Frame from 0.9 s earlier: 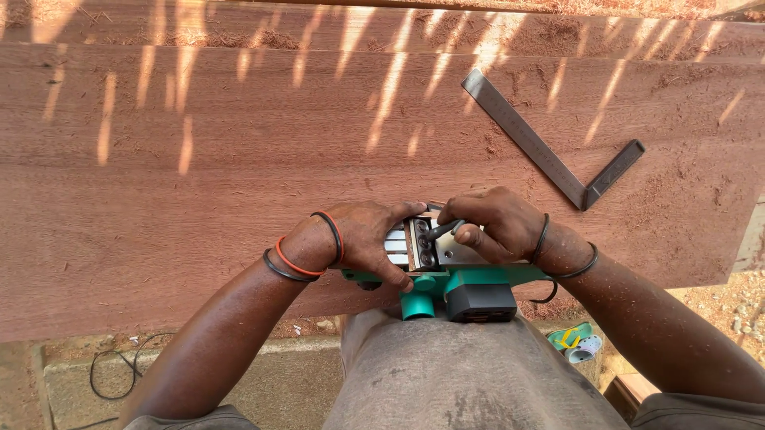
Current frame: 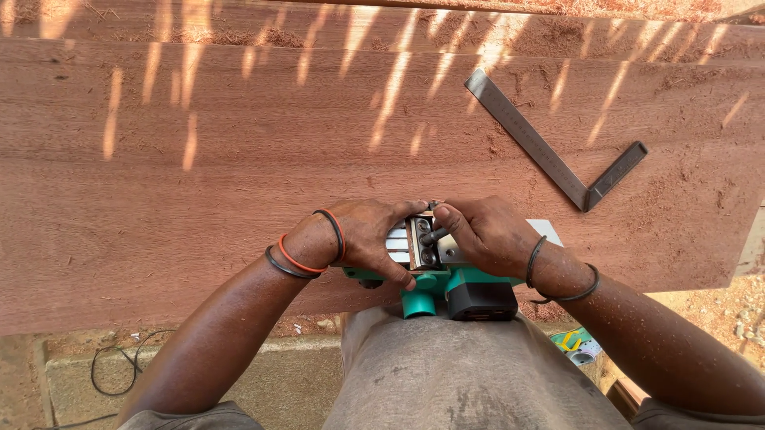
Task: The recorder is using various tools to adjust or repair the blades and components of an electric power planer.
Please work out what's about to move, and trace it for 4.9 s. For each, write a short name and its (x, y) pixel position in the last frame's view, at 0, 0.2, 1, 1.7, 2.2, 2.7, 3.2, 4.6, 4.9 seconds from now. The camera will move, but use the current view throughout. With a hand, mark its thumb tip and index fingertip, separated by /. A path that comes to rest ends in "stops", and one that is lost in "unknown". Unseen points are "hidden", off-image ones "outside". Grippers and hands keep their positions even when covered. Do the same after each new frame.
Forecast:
small dark socket wrench: (441, 232) (440, 226) (448, 245) (444, 242) (476, 208) (482, 219) (474, 221) (446, 217) (442, 216)
left hand: (404, 291)/(421, 203) (405, 291)/(420, 204) (403, 289)/(419, 201) (401, 289)/(417, 201) (405, 292)/(421, 203) (427, 197)/(382, 207) (419, 194)/(390, 207) (423, 202)/(383, 213) (420, 208)/(386, 215)
right hand: (440, 211)/(433, 216) (433, 194)/(442, 221) (458, 265)/(444, 247) (451, 260)/(442, 243) (508, 206)/(471, 206) (515, 222)/(479, 213) (497, 222)/(474, 216) (441, 231)/(439, 219) (437, 230)/(436, 217)

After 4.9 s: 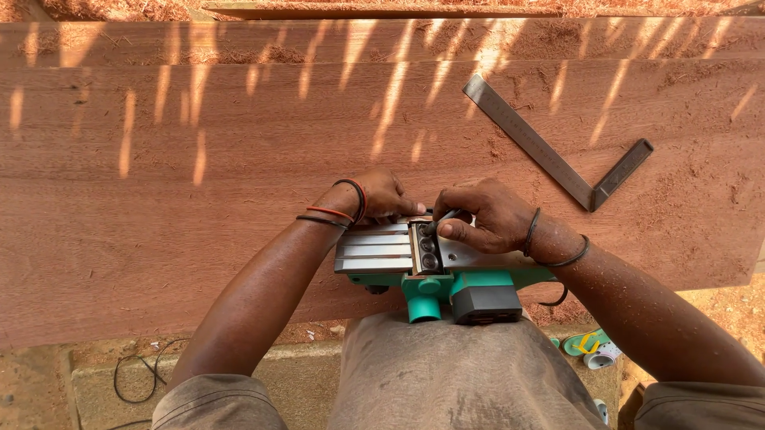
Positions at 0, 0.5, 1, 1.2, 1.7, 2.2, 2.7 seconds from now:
right hand: (441, 231)/(441, 220) (437, 222)/(437, 218) (443, 211)/(435, 214) (439, 207)/(435, 216) (437, 212)/(431, 217) (429, 192)/(441, 207) (426, 191)/(446, 210)

